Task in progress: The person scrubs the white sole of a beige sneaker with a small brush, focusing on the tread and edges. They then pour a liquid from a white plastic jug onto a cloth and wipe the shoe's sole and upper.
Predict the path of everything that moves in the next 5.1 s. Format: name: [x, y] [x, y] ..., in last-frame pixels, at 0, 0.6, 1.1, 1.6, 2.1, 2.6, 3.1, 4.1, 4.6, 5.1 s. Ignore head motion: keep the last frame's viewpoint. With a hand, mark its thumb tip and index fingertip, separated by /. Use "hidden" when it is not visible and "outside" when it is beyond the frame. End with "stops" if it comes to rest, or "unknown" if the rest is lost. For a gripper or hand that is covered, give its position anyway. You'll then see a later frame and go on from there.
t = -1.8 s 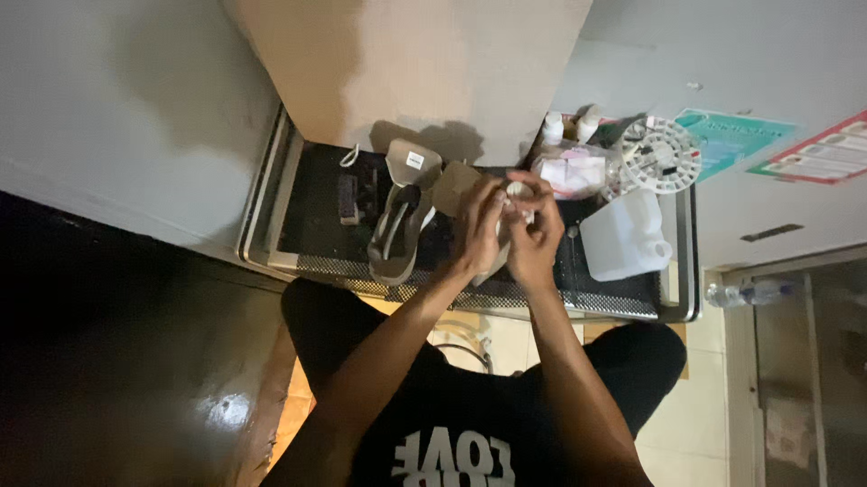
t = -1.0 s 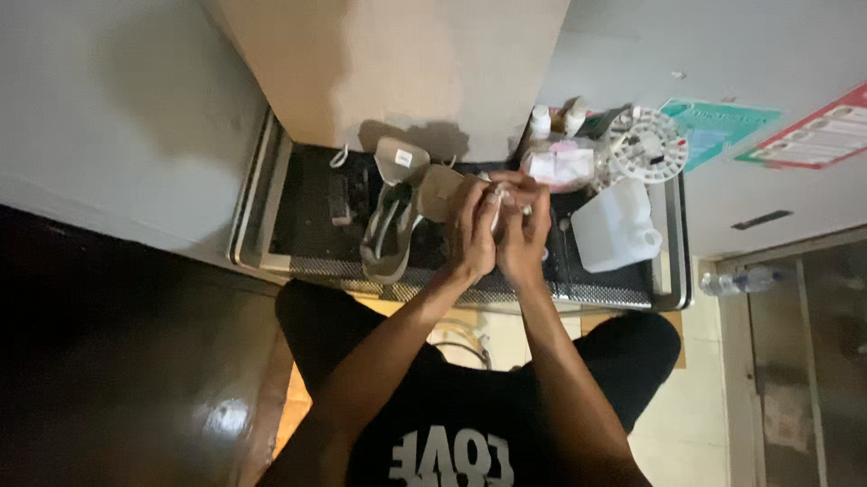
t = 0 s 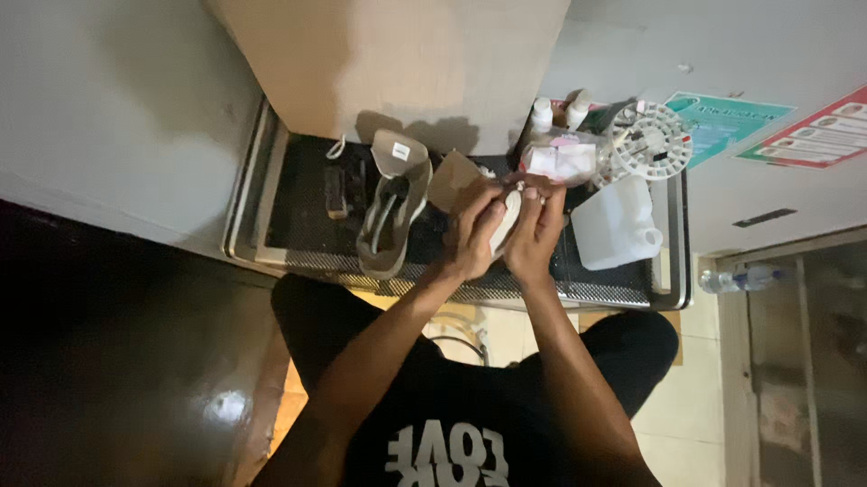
beige sneaker with white sole: [496, 214] [485, 207] [482, 204] [472, 221] [478, 207] [479, 210] [476, 193] [487, 203] [481, 194] [481, 192]
small white cloth wad: [528, 189] [517, 193] hidden hidden hidden [532, 181] [531, 184] [530, 191] [534, 173] [528, 166]
left hand: [500, 208]/[518, 201] [481, 191]/[494, 195] [486, 194]/[479, 185] [488, 236]/[478, 197] [487, 202]/[489, 163] [497, 204]/[511, 175] [478, 167]/[488, 162] [492, 182]/[507, 169] [500, 195]/[509, 178] [493, 197]/[500, 176]
right hand: [537, 199]/[529, 202] [494, 252]/[496, 219] [514, 216]/[513, 192] [524, 231]/[519, 217] [509, 226]/[512, 220] [550, 198]/[546, 188] [492, 200]/[497, 158] [530, 195]/[537, 187] [533, 191]/[557, 170] [525, 183]/[530, 196]

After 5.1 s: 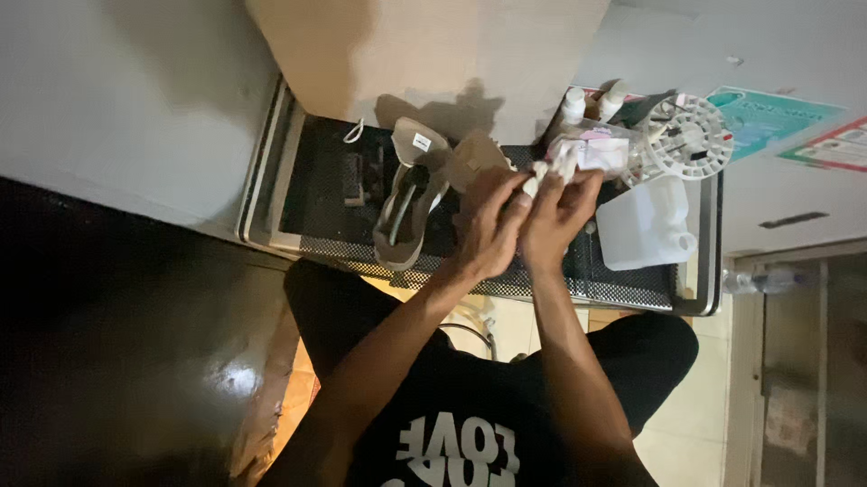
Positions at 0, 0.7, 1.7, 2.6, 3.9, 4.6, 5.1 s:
beige sneaker with white sole: [511, 192] [507, 192] [497, 185] [506, 193] [493, 190] [505, 201] [515, 203]
small white cloth wad: [562, 165] [530, 209] hidden [507, 204] [506, 185] [521, 208] [556, 186]
left hand: [525, 198]/[532, 175] [518, 187]/[527, 166] [484, 177]/[494, 166] [506, 163]/[522, 157] [490, 180]/[511, 174] [496, 211]/[519, 180] [531, 205]/[545, 186]
right hand: [557, 183]/[562, 197] [530, 218]/[542, 172] [479, 228]/[502, 197] [506, 216]/[507, 219] [507, 213]/[499, 212] [523, 215]/[525, 218] [570, 202]/[564, 203]

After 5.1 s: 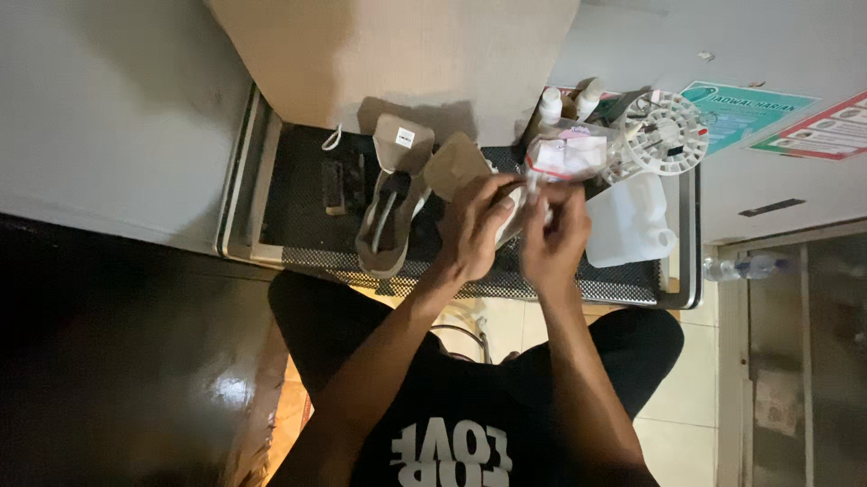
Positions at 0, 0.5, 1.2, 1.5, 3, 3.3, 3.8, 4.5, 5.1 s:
beige sneaker with white sole: [493, 206] [484, 205] [473, 206] [469, 207] [474, 207] [480, 212] [489, 208] [473, 206] [475, 213]
small white cloth wad: [534, 187] [523, 192] [507, 194] [502, 187] [516, 176] [522, 164] [535, 204] hidden hidden
left hand: [508, 208]/[523, 187] [499, 209]/[515, 186] [479, 207]/[497, 190] [471, 205]/[491, 184] [501, 201]/[505, 192] [510, 209]/[514, 191] [515, 204]/[522, 191] [494, 205]/[503, 191] [478, 198]/[492, 176]
right hand: [548, 202]/[542, 204] [530, 207]/[528, 213] [497, 224]/[484, 203] [504, 213]/[520, 177] [525, 197]/[526, 199] [536, 177]/[529, 187] [538, 216]/[540, 202] [526, 203]/[520, 209] [491, 252]/[484, 261]

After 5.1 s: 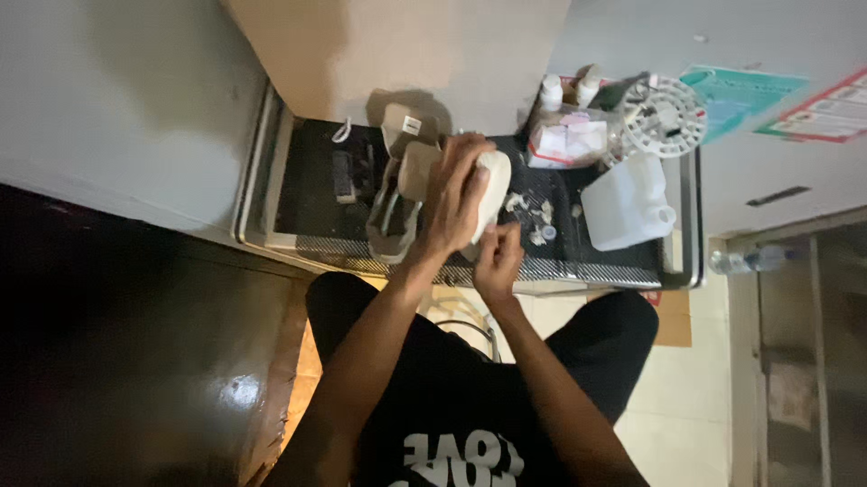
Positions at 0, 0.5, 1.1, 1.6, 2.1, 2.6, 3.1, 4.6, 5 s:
beige sneaker with white sole: [480, 189] [474, 200] [463, 200] [462, 203] [459, 198] [459, 206] [473, 205] [474, 195] [476, 209]
small white cloth wad: hidden hidden hidden [511, 220] [514, 195] hidden hidden [514, 171] [523, 214]
left hand: [482, 175]/[495, 154] [505, 178]/[494, 146] [499, 168]/[454, 146] [502, 180]/[434, 147] [498, 178]/[427, 153] [507, 207]/[449, 162] [514, 249]/[502, 168] [516, 216]/[500, 171] [501, 192]/[494, 164]
right hand: [497, 233]/[490, 243] [509, 227]/[500, 237] [493, 204]/[487, 209] [507, 228]/[508, 227] [505, 216]/[503, 217] [492, 197]/[485, 196] [510, 195]/[509, 198] [523, 183]/[513, 179] [522, 214]/[516, 227]

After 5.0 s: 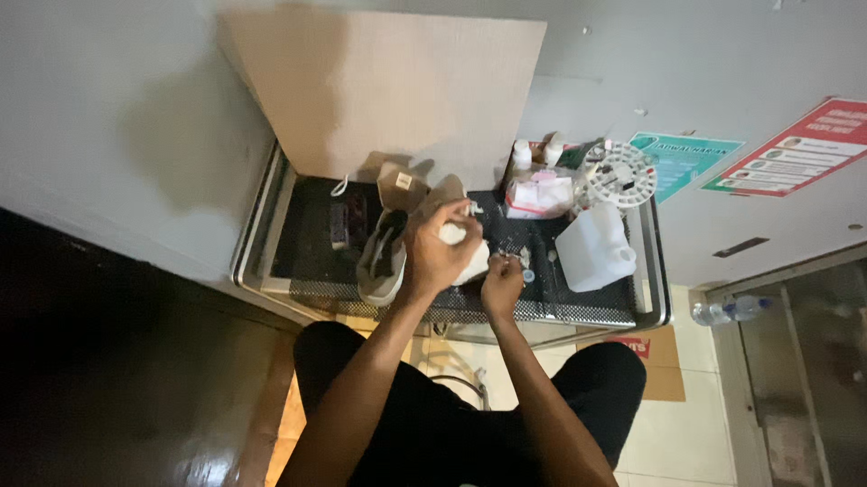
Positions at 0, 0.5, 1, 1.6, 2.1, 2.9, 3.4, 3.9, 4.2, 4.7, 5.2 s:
beige sneaker with white sole: [455, 246] [461, 241] [458, 245] [450, 244] [479, 178] [487, 173] [477, 183] [466, 176] [474, 178] [456, 179] [425, 173]
small white cloth wad: [501, 257] [499, 265] [491, 258] [481, 249] [451, 244] [469, 277] [497, 220] [465, 259] [481, 243] [460, 260] [448, 244]
left hand: [476, 231]/[469, 207] [476, 227]/[447, 197] [488, 233]/[444, 221] [465, 239]/[436, 233] [448, 247]/[419, 209] [460, 289]/[436, 221] [462, 289]/[423, 223] [450, 268]/[426, 221] [455, 275]/[435, 230] [454, 266]/[419, 230] [412, 248]/[437, 226]
right hand: [500, 258]/[496, 269] [499, 270]/[495, 275] [496, 270]/[494, 276] [481, 257]/[475, 259] [457, 261]/[450, 261] [482, 281]/[477, 285] [504, 227]/[506, 234] [481, 263]/[477, 271] [492, 240]/[490, 248] [466, 270]/[466, 275] [449, 252]/[455, 266]

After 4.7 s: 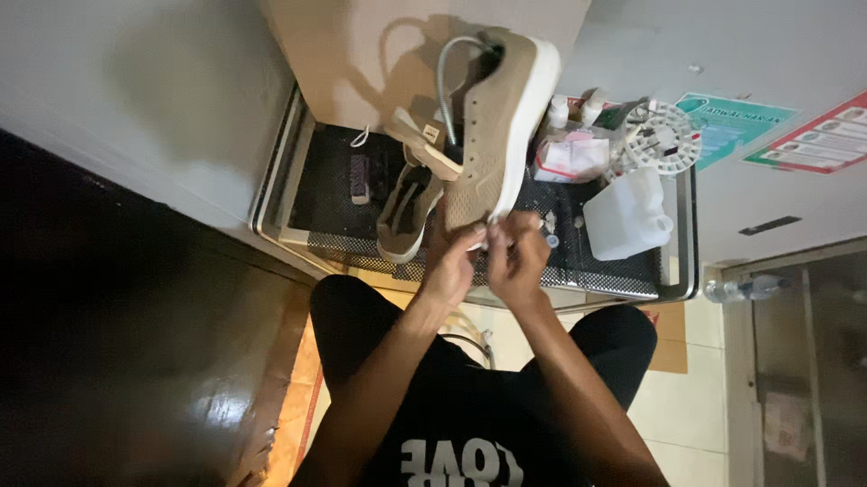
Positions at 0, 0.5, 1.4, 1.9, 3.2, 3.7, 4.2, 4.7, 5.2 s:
beige sneaker with white sole: [496, 135] [461, 128] [482, 156] [458, 147] [474, 152] [458, 143] [477, 166] [484, 149] [496, 164]
small white cloth wad: [493, 223] [485, 205] [467, 197] hidden [498, 199] [476, 233] [493, 209] [489, 208] [485, 207]
left hand: [486, 229]/[450, 189] [442, 208]/[469, 186] [444, 203]/[483, 194] [461, 193]/[489, 198] [490, 195]/[508, 191] [471, 192]/[487, 193] [488, 200]/[509, 203] [476, 193]/[503, 207] [481, 212]/[502, 207]
right hand: [498, 233]/[498, 239] [485, 213]/[489, 228] [480, 217]/[471, 214] [473, 248]/[469, 254] [503, 209]/[502, 214] [479, 238]/[479, 252] [500, 219]/[494, 224] [491, 253]/[487, 260] [498, 221]/[493, 229]

